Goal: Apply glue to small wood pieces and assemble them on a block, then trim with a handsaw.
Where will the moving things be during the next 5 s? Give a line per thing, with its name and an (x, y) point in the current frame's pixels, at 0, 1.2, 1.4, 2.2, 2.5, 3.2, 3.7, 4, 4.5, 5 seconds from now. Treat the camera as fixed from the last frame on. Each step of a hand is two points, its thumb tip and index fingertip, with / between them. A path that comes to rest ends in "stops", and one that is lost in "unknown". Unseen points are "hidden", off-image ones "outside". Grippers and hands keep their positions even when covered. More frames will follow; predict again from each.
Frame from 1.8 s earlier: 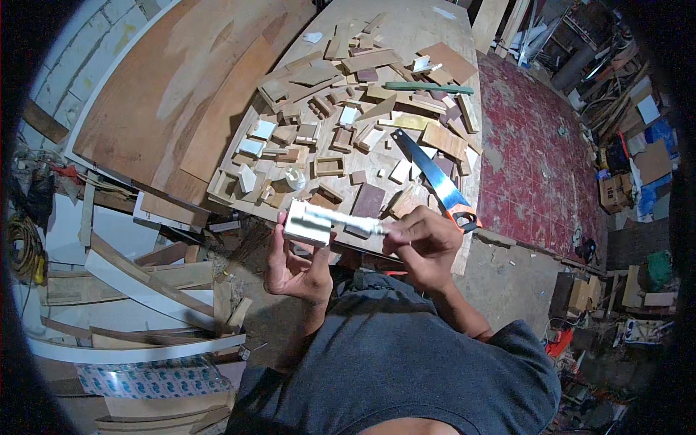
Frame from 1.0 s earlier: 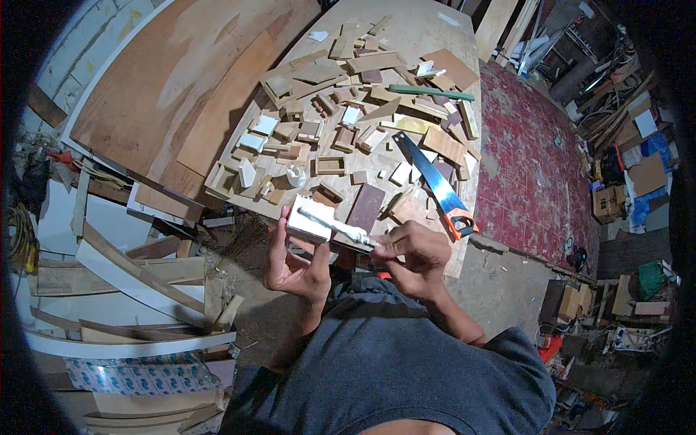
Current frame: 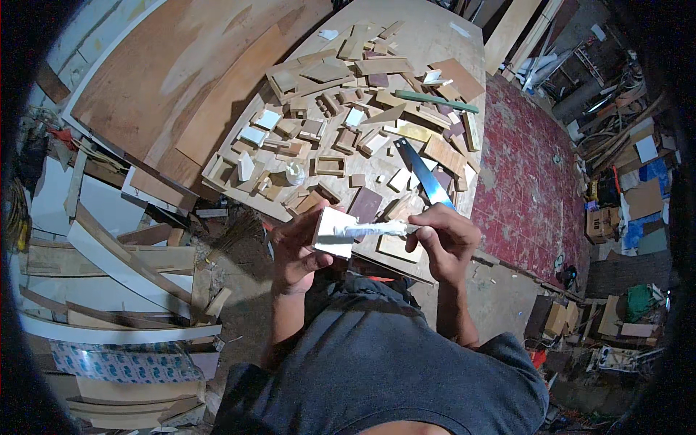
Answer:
glue-coated applicator stick: (378, 228) (383, 260) (369, 255) (318, 186) (306, 163) (294, 169) stops
small white-faced square wood block: (334, 232) (340, 268) (332, 269) (291, 259) (284, 282) (302, 278) (329, 266) (334, 268) (328, 268) (354, 224)
plywood panel assembly with attached blocks: (403, 209) (403, 209) (403, 209) (403, 209) (403, 209) (403, 209) (403, 209) (403, 210) (403, 208) (416, 199)
left hand: (332, 261)/(320, 201) (318, 287)/(350, 240) (306, 285)/(341, 245) (276, 273)/(295, 247) (274, 293)/(283, 266) (294, 291)/(302, 264) (324, 277)/(329, 252) (329, 279)/(331, 254) (326, 278)/(323, 253) (356, 242)/(343, 210)
right hand: (415, 226)/(411, 218) (419, 231)/(419, 246) (400, 233)/(404, 245) (340, 178)/(341, 188) (317, 158)/(321, 160) (393, 176)/(398, 177) (402, 237)/(423, 212) (394, 234)/(415, 205) (397, 230)/(414, 204) (418, 225)/(413, 207)

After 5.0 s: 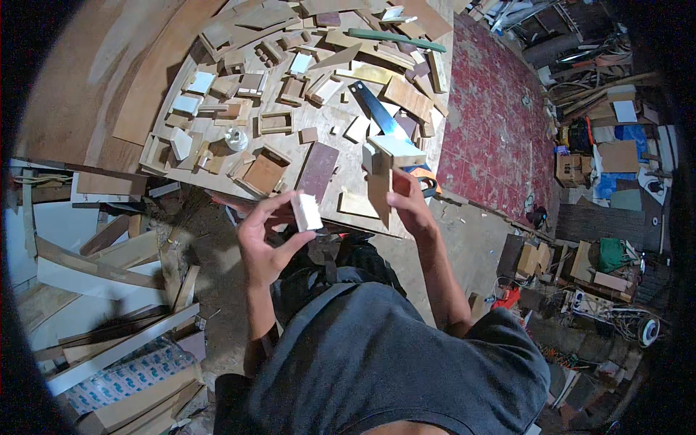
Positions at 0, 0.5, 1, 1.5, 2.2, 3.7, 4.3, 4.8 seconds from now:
small white-faced square wood block: (307, 211) (355, 226) (366, 235) (364, 234) (367, 243) (370, 247) (363, 224) (365, 217)
plywood panel assembly with attached blocks: (383, 176) (392, 192) (389, 202) (394, 209) (395, 228) (406, 237) (386, 209) (387, 198)
left hand: (311, 233)/(290, 194) (337, 243)/(347, 205) (343, 250)/(356, 214) (368, 253)/(356, 219) (366, 262)/(358, 222) (369, 272)/(355, 216) (361, 248)/(346, 193) (361, 239)/(347, 187)
right hand: (386, 198)/(377, 171) (406, 214)/(377, 171) (404, 215)/(370, 178) (407, 223)/(376, 179) (404, 244)/(376, 192) (411, 255)/(387, 186) (368, 242)/(376, 174) (374, 220)/(380, 164)

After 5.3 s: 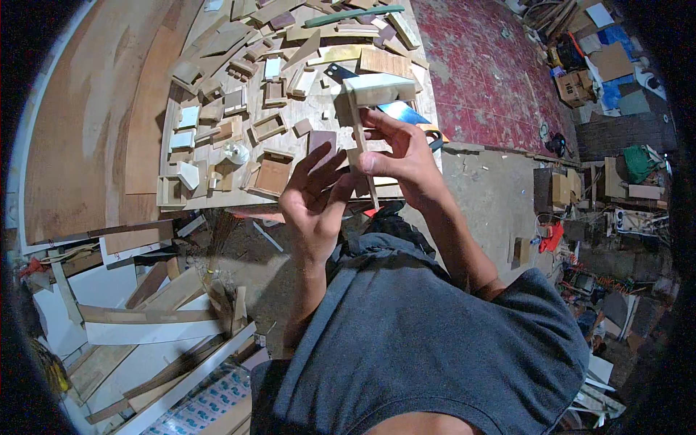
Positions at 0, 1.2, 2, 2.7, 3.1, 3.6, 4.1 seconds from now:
small white-faced square wood block: (355, 171) (361, 177) (402, 186) (393, 176) (384, 165) (375, 150) (359, 154)
plywood panel assembly with attached blocks: (362, 138) (369, 143) (396, 141) (395, 133) (393, 121) (394, 115) (373, 117)
left hand: (348, 178)/(325, 145) (345, 184)/(316, 153) (400, 208)/(380, 157) (391, 199)/(378, 147) (389, 187)/(372, 133) (376, 168)/(370, 152) (357, 175)/(328, 146)
right hand: (357, 163)/(359, 117) (394, 164)/(352, 119) (465, 153)/(386, 112) (462, 143)/(377, 106) (461, 133)/(367, 98) (433, 132)/(366, 101) (368, 149)/(359, 105)

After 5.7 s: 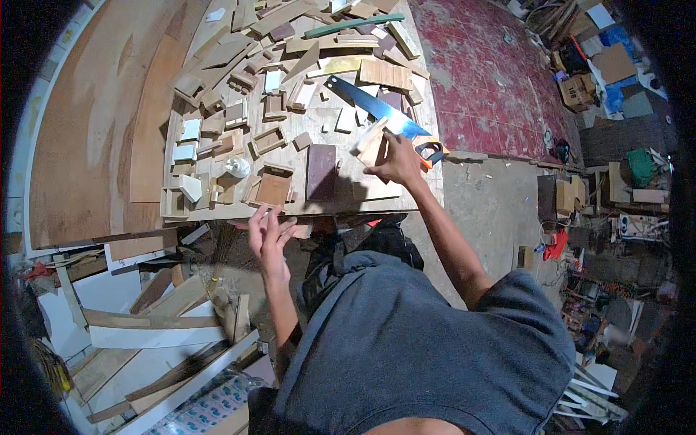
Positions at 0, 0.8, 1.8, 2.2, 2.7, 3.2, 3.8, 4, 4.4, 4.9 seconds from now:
plywood panel assembly with attached blocks: (374, 145) (358, 154) (362, 158) stops
left hand: (271, 218)/(267, 207) (276, 248)/(270, 242) (316, 238)/(316, 238) (372, 241)/(375, 239) (387, 227)/(392, 236) (373, 220)/(377, 233) (372, 212)/(372, 219) (373, 215)/(374, 221) (374, 216)/(376, 221) (376, 222)/(377, 225)
right hand: (368, 171)/(386, 136) (360, 174)/(366, 142) (394, 161)/(390, 154) (395, 180)/(392, 163) (405, 173)/(400, 165) (405, 122)/(412, 122) (397, 113)/(405, 112) (399, 112)/(405, 115) stops

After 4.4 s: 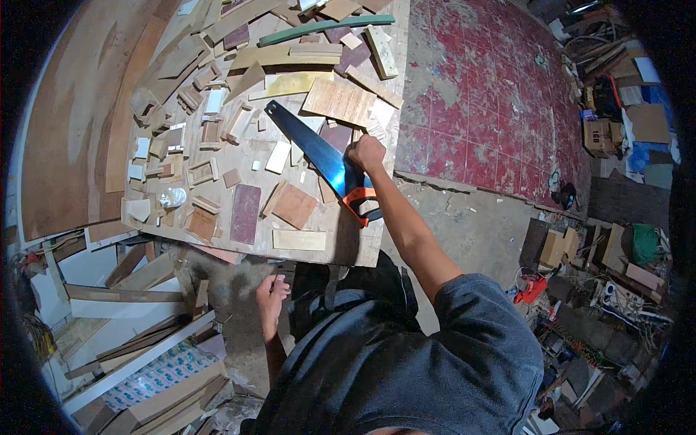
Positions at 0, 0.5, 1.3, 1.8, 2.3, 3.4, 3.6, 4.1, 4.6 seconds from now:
short narrow wood strip: (357, 136) (356, 138) (328, 197) (307, 194) (316, 217) stops
left hand: (281, 277)/(285, 279) (281, 283)/(285, 284) (287, 277)/(290, 277) (261, 301)/(266, 301) (268, 293)/(273, 293) stops
right hand: (355, 148)/(362, 146) (356, 151)/(366, 148) (340, 213)/(346, 211) (317, 205)/(323, 197) (320, 223)/(317, 225) (308, 225)/(308, 229) stops

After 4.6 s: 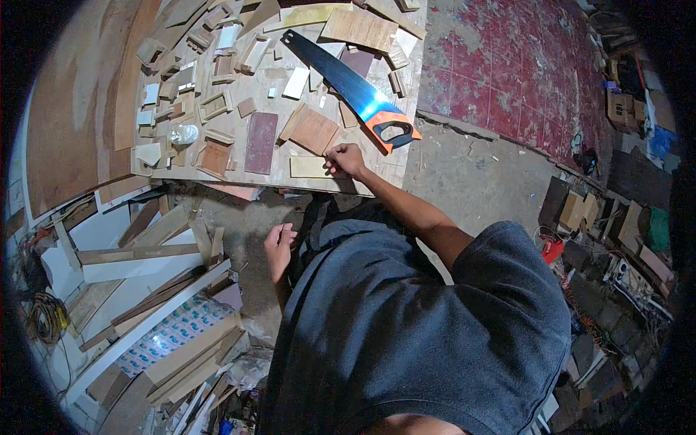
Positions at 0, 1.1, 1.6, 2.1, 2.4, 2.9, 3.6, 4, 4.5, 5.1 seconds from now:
short narrow wood strip: (332, 144) (331, 144) (333, 141) (332, 142) (332, 142) (332, 148) (288, 203) (250, 227) (229, 248) (211, 246)
left hand: (287, 226)/(291, 228) (291, 227)/(294, 228) (291, 226)/(293, 228) (292, 226)/(294, 228) (291, 228)/(294, 229) (292, 222)/(296, 222) (272, 205)/(276, 198) (255, 239)/(260, 238) (234, 261)/(238, 256) (221, 261)/(223, 251)
right hand: (329, 152)/(328, 155) (329, 151)/(328, 156) (330, 152)/(329, 155) (328, 151)/(328, 154) (328, 151)/(328, 154) (335, 156)/(334, 162) (302, 195)/(297, 206) (232, 204)/(254, 211) (188, 143)/(185, 130) (178, 121)/(185, 118)

